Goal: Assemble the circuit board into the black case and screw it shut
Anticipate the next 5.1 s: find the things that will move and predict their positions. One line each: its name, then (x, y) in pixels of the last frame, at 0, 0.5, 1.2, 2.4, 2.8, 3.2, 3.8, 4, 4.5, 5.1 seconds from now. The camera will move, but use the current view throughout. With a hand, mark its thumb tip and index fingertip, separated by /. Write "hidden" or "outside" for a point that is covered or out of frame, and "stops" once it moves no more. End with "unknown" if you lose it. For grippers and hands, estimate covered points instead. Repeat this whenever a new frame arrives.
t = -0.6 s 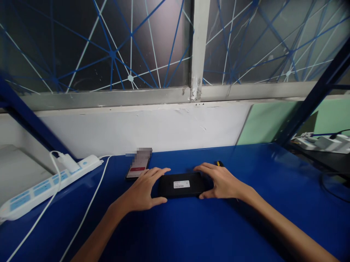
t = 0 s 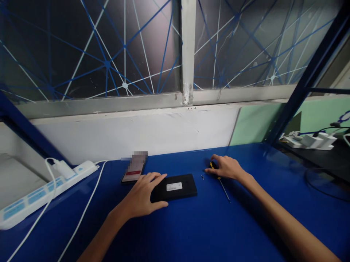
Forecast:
black and yellow screwdriver: (217, 175) (212, 156) (210, 154) (201, 160) (200, 161) (200, 161) (201, 160) (202, 159) (201, 160) (199, 162)
left hand: (166, 202)/(168, 176) (195, 195)/(191, 175) (194, 198)/(191, 178) (186, 187)/(189, 188) (185, 186)/(189, 186) (185, 186)/(189, 186) (185, 184)/(187, 186) (186, 185)/(188, 188) stops
right hand: (207, 169)/(212, 161) (211, 150)/(211, 144) (209, 150)/(211, 143) (203, 153)/(204, 147) (202, 154)/(204, 148) (203, 154)/(204, 147) (204, 153)/(205, 147) (204, 154)/(206, 145) (203, 155)/(204, 146) (201, 158)/(202, 147)

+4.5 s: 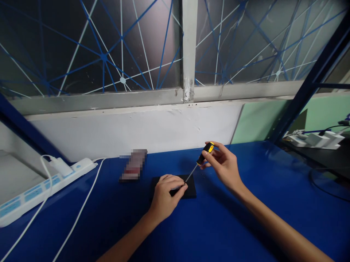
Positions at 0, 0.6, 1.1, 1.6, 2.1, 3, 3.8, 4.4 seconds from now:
black case with white label: (174, 187) (174, 187) (173, 187) (174, 188) (173, 188) (166, 184) stops
black and yellow screwdriver: (201, 159) (200, 161) (200, 161) (203, 165) (207, 162) (211, 166) (210, 168) (210, 170)
left hand: (186, 186)/(187, 189) (186, 186)/(187, 189) (187, 185)/(188, 189) (192, 190)/(189, 192) (188, 186)/(187, 189) (174, 174)/(175, 176) (175, 175)/(176, 177) (176, 176)/(175, 181)
right hand: (203, 154)/(205, 144) (202, 156)/(203, 145) (202, 156)/(205, 149) (205, 156)/(209, 157) (210, 155)/(213, 157) (215, 160)/(219, 158) (211, 161)/(217, 164) (213, 166)/(219, 170)

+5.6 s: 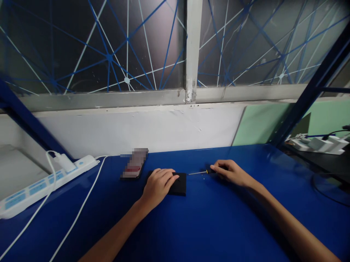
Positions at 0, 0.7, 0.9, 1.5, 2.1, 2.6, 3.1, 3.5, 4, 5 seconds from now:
left hand: (176, 176)/(176, 180) (176, 176)/(176, 179) (176, 176)/(176, 179) (176, 176)/(174, 181) (174, 174)/(177, 175) stops
right hand: (212, 167)/(219, 175) (213, 178)/(214, 171) (213, 177)/(215, 171) (211, 177)/(215, 173) (211, 176)/(215, 174) (210, 171)/(216, 179) (210, 173)/(215, 179) (210, 176)/(214, 173) (210, 178)/(214, 172) (209, 173)/(215, 176)

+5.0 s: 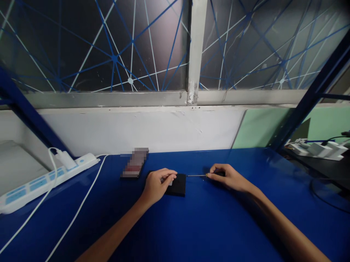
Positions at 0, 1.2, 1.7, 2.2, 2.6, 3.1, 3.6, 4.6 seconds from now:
left hand: (174, 175)/(177, 175) (176, 177)/(177, 178) (176, 177)/(179, 180) (177, 178)/(178, 177) (177, 179)/(179, 176) stops
right hand: (209, 175)/(214, 177) (209, 174)/(215, 176) (209, 173)/(216, 182) (210, 173)/(213, 178) (205, 177)/(209, 179) (202, 177)/(206, 180) stops

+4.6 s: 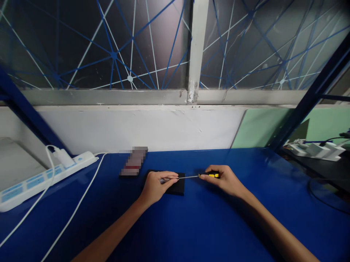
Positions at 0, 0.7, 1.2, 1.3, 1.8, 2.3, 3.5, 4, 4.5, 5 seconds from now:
black and yellow screwdriver: (203, 175) (204, 175) (204, 175) (206, 175) (211, 180) (210, 180) (211, 182) stops
left hand: (178, 180)/(179, 176) (178, 180)/(182, 180) (181, 186)/(183, 175) (182, 188)/(183, 175) (182, 197)/(182, 174) (182, 197)/(182, 175) (184, 193)/(181, 174) stops
right hand: (202, 177)/(205, 179) (202, 178)/(206, 178) (203, 177)/(206, 176) (205, 177)/(208, 176) (209, 181)/(214, 184) (208, 181)/(212, 184) (210, 186)/(215, 183) (210, 187)/(215, 183) (210, 190)/(214, 182) (208, 188)/(213, 185)

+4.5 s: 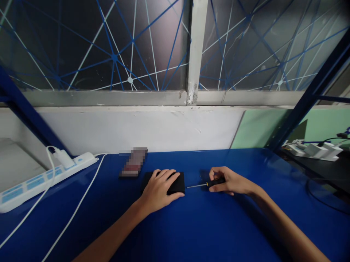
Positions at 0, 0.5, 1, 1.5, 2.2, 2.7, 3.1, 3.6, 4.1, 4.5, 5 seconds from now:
black and yellow screwdriver: (211, 183) (210, 184) (210, 185) (210, 185) (209, 185) (210, 187) (209, 187) (210, 187) (209, 187) (210, 186) (223, 173)
right hand: (209, 191)/(214, 182) (207, 188)/(212, 186) (206, 182)/(213, 189) (205, 182)/(213, 193) (205, 188)/(210, 191) (204, 184)/(211, 193) (205, 187)/(212, 192) (205, 194)/(210, 188) (203, 192)/(208, 190) (204, 182)/(211, 195) (215, 168)/(228, 180)

